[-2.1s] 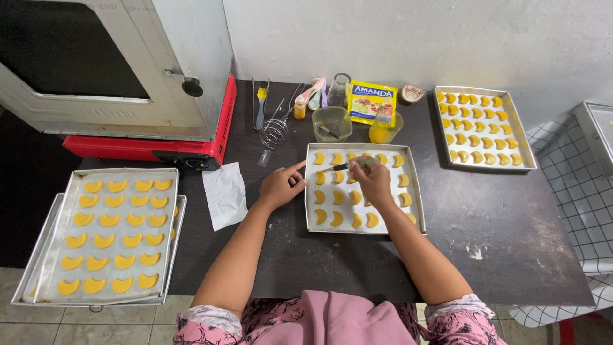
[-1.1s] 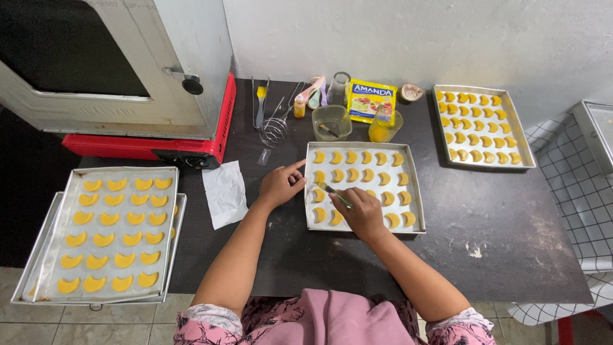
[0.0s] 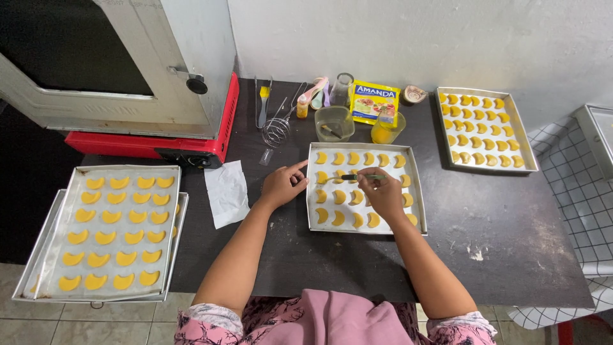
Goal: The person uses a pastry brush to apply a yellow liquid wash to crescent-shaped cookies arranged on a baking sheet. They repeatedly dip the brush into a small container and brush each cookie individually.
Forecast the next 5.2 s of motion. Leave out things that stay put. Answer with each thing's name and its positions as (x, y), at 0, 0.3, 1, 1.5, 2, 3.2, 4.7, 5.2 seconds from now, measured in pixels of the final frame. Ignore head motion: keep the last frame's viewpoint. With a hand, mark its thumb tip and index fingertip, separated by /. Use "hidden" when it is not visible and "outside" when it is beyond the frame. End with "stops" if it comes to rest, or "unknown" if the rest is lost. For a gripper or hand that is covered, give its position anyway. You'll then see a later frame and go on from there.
green-handled pastry brush: (355, 177) (344, 179) (341, 192) (332, 194) (340, 191) (396, 117) (403, 114) (398, 117)
right hand: (361, 179)/(358, 174) (347, 184)/(343, 176) (343, 200)/(339, 193) (334, 203)/(331, 196) (342, 200)/(339, 193) (399, 109)/(401, 109) (407, 109)/(407, 106) (399, 115)/(400, 114)

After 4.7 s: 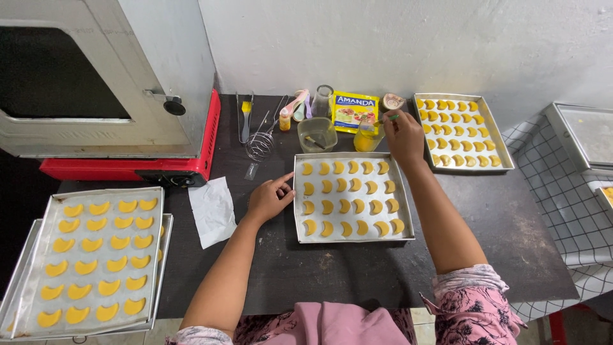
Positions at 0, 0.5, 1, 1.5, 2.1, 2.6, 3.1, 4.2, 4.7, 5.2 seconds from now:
green-handled pastry brush: (381, 123) (377, 126) (377, 124) (380, 125) (401, 125) (368, 177) (354, 185) (350, 188) (360, 187) (362, 188)
right hand: (385, 118)/(385, 115) (378, 124)/(378, 123) (379, 123)/(378, 122) (381, 124)/(380, 122) (412, 124)/(407, 120) (373, 176)/(373, 175) (359, 185)/(354, 181) (354, 189)/(352, 184) (367, 186)/(362, 182) (371, 187)/(366, 185)

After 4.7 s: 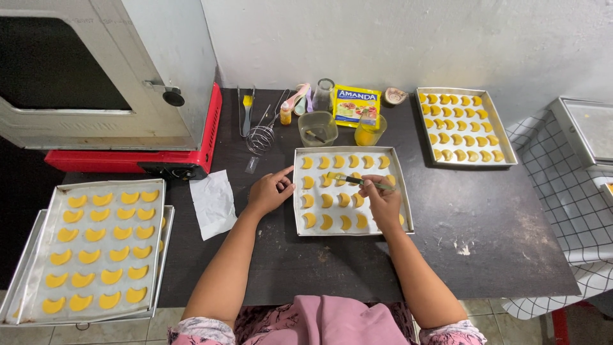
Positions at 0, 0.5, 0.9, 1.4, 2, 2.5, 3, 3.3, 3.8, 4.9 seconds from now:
green-handled pastry brush: (361, 182) (364, 183) (358, 185) (354, 185) (349, 189) (348, 193) (354, 186) (348, 191) (358, 186) (355, 187)
right hand: (368, 181)/(364, 178) (372, 182)/(368, 180) (364, 184)/(361, 181) (357, 186)/(355, 183) (352, 191)/(348, 188) (352, 193)/(348, 189) (357, 190)/(355, 183) (349, 195)/(344, 189) (362, 191)/(359, 184) (356, 188)/(355, 186)

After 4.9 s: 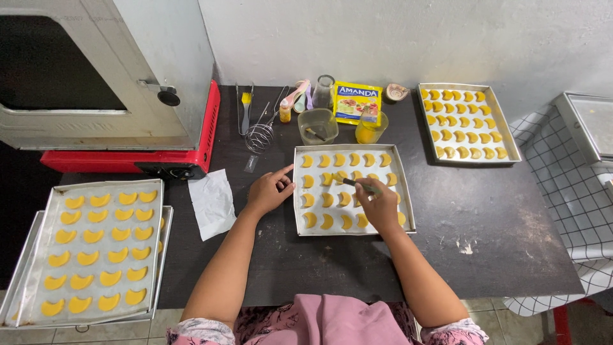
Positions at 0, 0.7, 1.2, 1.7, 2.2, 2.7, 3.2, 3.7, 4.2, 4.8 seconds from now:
green-handled pastry brush: (355, 184) (350, 188) (353, 189) (355, 184) (341, 195) (350, 186) (338, 162) (328, 158) (328, 159) (325, 168)
right hand: (357, 186)/(356, 183) (352, 191)/(350, 188) (356, 192)/(353, 186) (358, 189)/(356, 182) (343, 201)/(339, 197) (354, 192)/(350, 186) (338, 164)/(337, 160) (322, 162)/(330, 166) (321, 163)/(332, 166) (321, 171)/(325, 169)

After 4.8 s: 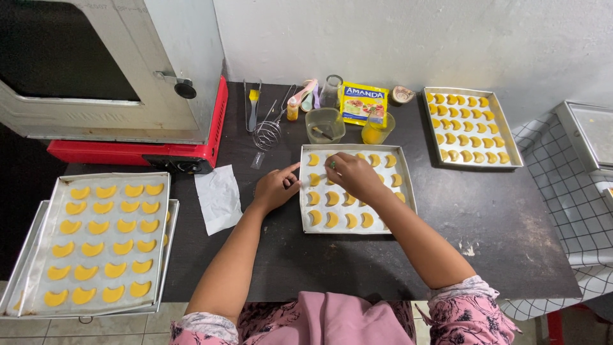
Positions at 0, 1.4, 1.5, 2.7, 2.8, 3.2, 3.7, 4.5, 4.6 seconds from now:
green-handled pastry brush: (330, 167) (321, 164) (321, 163) (321, 165) (322, 166) (345, 168) (341, 194) (346, 192) (345, 196)
right hand: (326, 169)/(330, 168) (320, 168)/(324, 164) (320, 166)/(325, 161) (321, 170)/(323, 166) (322, 173)/(324, 170) (344, 172)/(342, 166) (343, 205)/(337, 200) (346, 202)/(344, 194) (345, 206)/(342, 200)

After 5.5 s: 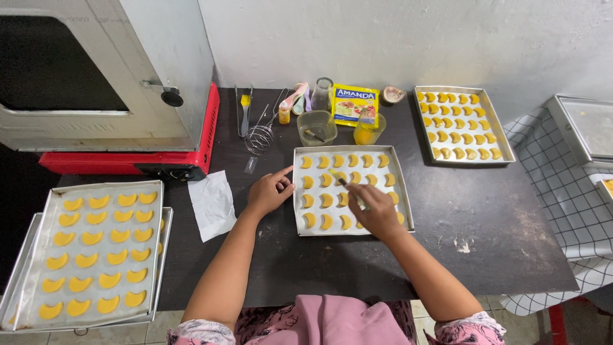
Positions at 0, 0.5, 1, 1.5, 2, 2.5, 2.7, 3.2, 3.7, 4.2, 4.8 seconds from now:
green-handled pastry brush: (349, 189) (386, 117) (372, 123) (385, 112) (384, 114) (377, 120) (380, 123) (404, 121) (378, 165) (368, 169) (371, 171)
right hand: (348, 195)/(343, 189) (392, 114)/(391, 113) (373, 118)/(374, 120) (393, 107)/(391, 105) (387, 109)/(386, 107) (377, 119)/(377, 117) (380, 116)/(378, 115) (419, 115)/(414, 118) (395, 161)/(385, 162) (384, 166)/(374, 167) (389, 165)/(379, 169)

